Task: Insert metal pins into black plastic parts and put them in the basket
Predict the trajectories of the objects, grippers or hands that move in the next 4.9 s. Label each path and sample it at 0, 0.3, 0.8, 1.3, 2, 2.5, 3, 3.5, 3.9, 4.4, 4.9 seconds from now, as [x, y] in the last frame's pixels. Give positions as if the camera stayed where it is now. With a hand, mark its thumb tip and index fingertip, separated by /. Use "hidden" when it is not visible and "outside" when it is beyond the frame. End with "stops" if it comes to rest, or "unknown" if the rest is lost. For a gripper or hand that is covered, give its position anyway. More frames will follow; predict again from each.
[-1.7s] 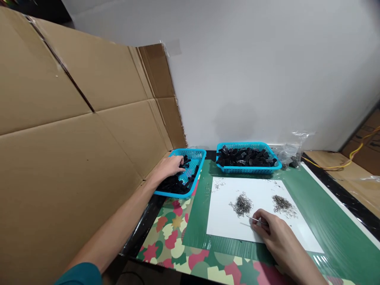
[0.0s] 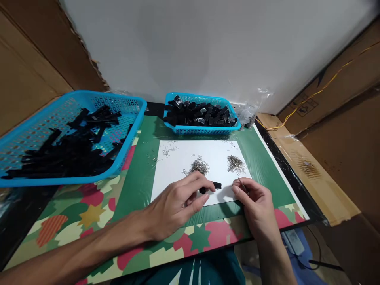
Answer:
black plastic part: [211, 187] [215, 189] [214, 193] [217, 208] [218, 216] [219, 215] [214, 203] [214, 193] [207, 199] stops
thin metal rod tool: [241, 184] [237, 186] hidden hidden hidden hidden hidden [238, 180] [226, 177] [224, 178] [222, 183]
left hand: [209, 195]/[216, 194] [207, 196]/[219, 182] [208, 201]/[214, 194] [209, 197]/[213, 189] [212, 201]/[210, 196] [212, 201]/[209, 196] [212, 205]/[211, 197] [206, 199]/[205, 196] [204, 200]/[205, 199] [201, 197]/[203, 199] [199, 195]/[203, 202]
right hand: [233, 187]/[233, 188] [231, 187]/[231, 187] [229, 186]/[229, 191] [218, 196]/[218, 200] [213, 197]/[212, 198] [214, 198]/[208, 200] [218, 200]/[208, 200] [231, 179]/[218, 177] [215, 185]/[216, 196] [210, 183]/[216, 193] [212, 187]/[214, 196]

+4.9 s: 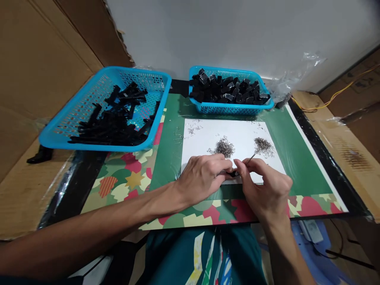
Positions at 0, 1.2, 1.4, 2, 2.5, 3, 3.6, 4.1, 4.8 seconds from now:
black plastic part: [232, 173] [220, 142] [220, 141] [219, 136] [221, 139] [231, 149] [236, 158] [234, 156] [237, 174]
thin metal rod tool: [251, 159] [239, 165] [240, 164] [260, 149] [261, 155] hidden hidden hidden [264, 171]
left hand: [223, 170]/[227, 176] [221, 147]/[219, 142] [224, 148]/[222, 146] [219, 147]/[220, 147] [222, 150]/[224, 152] [231, 161]/[240, 162] [239, 174]/[237, 175] [236, 170]/[235, 172] [241, 186]/[246, 169]
right hand: [240, 163]/[241, 171] [237, 165]/[231, 167] [237, 164]/[232, 164] [254, 149]/[253, 150] [256, 155]/[257, 159] [259, 161]/[259, 165] [240, 169]/[240, 175] [245, 167]/[240, 164] [254, 169]/[256, 173]

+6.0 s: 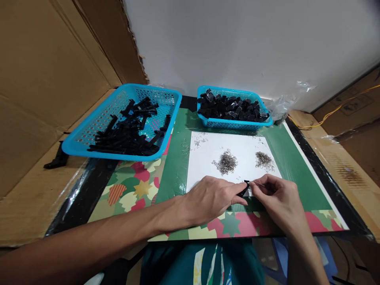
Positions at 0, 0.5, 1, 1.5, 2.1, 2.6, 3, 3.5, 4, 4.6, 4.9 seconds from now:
black plastic part: [242, 190] [242, 190] [243, 189] [243, 189] [244, 191] [244, 191] [244, 192] [245, 189] [244, 187] [251, 190] [241, 179]
thin metal rod tool: [259, 184] [258, 184] [256, 185] [271, 177] [272, 181] [267, 176] [266, 176] [265, 175] [275, 170] [260, 143] hidden
left hand: [247, 204]/[248, 189] [247, 204]/[246, 191] [247, 204]/[247, 189] [245, 204]/[247, 191] [246, 205]/[247, 192] [248, 206]/[247, 192] [248, 204]/[248, 190] [248, 202]/[248, 190] [246, 197]/[252, 186] [240, 207]/[239, 205] [239, 195]/[234, 187]
right hand: [250, 184]/[253, 191] [251, 184]/[253, 190] [251, 184]/[249, 188] [267, 173]/[257, 178] [263, 183]/[263, 184] [255, 178]/[258, 182] [255, 179]/[259, 183] [254, 178]/[257, 183] [267, 171]/[265, 176] [255, 148]/[251, 153] [240, 118]/[240, 126]

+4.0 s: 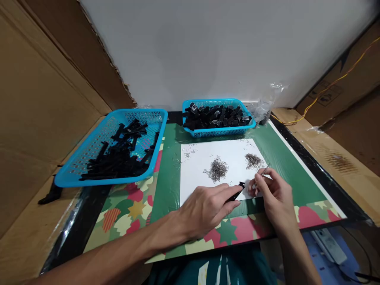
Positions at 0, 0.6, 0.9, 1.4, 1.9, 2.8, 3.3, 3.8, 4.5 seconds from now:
black plastic part: [236, 193] [243, 195] [232, 186] [227, 178] [226, 164] hidden hidden hidden hidden
thin metal rod tool: [263, 172] [244, 148] hidden hidden hidden hidden hidden hidden hidden
left hand: [238, 203]/[244, 191] [235, 214]/[234, 213] [232, 202]/[227, 195] [228, 192]/[222, 192] [219, 170]/[213, 173] [193, 105]/[190, 101] [154, 116]/[151, 113] [147, 122]/[146, 115] [208, 144]/[203, 145]
right hand: [255, 174]/[255, 179] [240, 154]/[239, 159] [221, 128]/[224, 134] [226, 135]/[227, 149] [222, 139]/[232, 152] [248, 120]/[241, 138] [246, 126]/[242, 141] [242, 131]/[241, 145] [231, 184]/[230, 186]

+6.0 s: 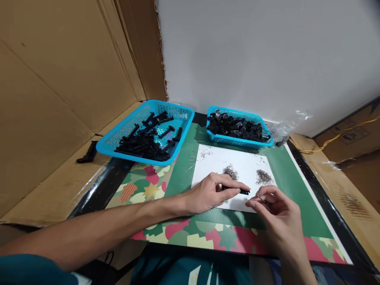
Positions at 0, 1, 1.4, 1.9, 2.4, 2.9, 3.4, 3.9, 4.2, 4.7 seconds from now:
black plastic part: [237, 190] [234, 188] [241, 182] [242, 183] [247, 189] [248, 194] [248, 193] [249, 191] [245, 189] [238, 188]
thin metal rod tool: hidden hidden hidden [253, 220] [252, 226] [252, 228] [254, 222] [254, 214] [253, 209] [255, 213]
left hand: [242, 192]/[250, 190] [241, 189]/[238, 195] [237, 184]/[245, 188] [243, 198]/[228, 183] [246, 203]/[250, 176] [243, 205]/[254, 180] [242, 202]/[254, 181] [245, 194]/[251, 175] [243, 183]/[239, 186] [239, 174]/[234, 184]
right hand: [249, 199]/[257, 199] [241, 195]/[238, 194] [246, 197]/[245, 197] [250, 204]/[247, 205] [248, 208]/[246, 208] [252, 212]/[247, 216] [252, 209]/[245, 211] [250, 202]/[241, 204] [243, 197]/[238, 198] [247, 199]/[245, 194]

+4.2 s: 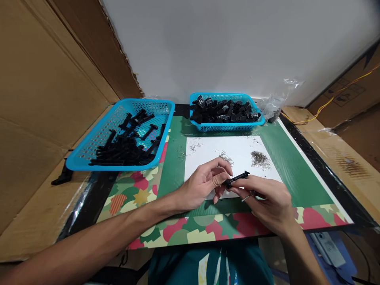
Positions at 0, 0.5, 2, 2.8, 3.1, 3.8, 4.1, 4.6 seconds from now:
black plastic part: [236, 178] [229, 179] [235, 183] [231, 186] [233, 183] [234, 183] [235, 183] [233, 185]
thin metal rod tool: [247, 197] [249, 201] [254, 167] hidden hidden hidden hidden [263, 181]
left hand: [233, 173]/[230, 176] [226, 165]/[224, 175] [231, 189]/[228, 185] [230, 190]/[227, 189] [229, 189]/[228, 189] [228, 188]/[227, 189] [229, 190]/[227, 191] [231, 190]/[227, 190]
right hand: [236, 187]/[231, 188] [240, 188]/[237, 184] [246, 174]/[245, 174] [234, 188]/[232, 191] [234, 188]/[234, 195] [231, 188]/[234, 197] [232, 190]/[236, 202] [253, 179]/[240, 181]

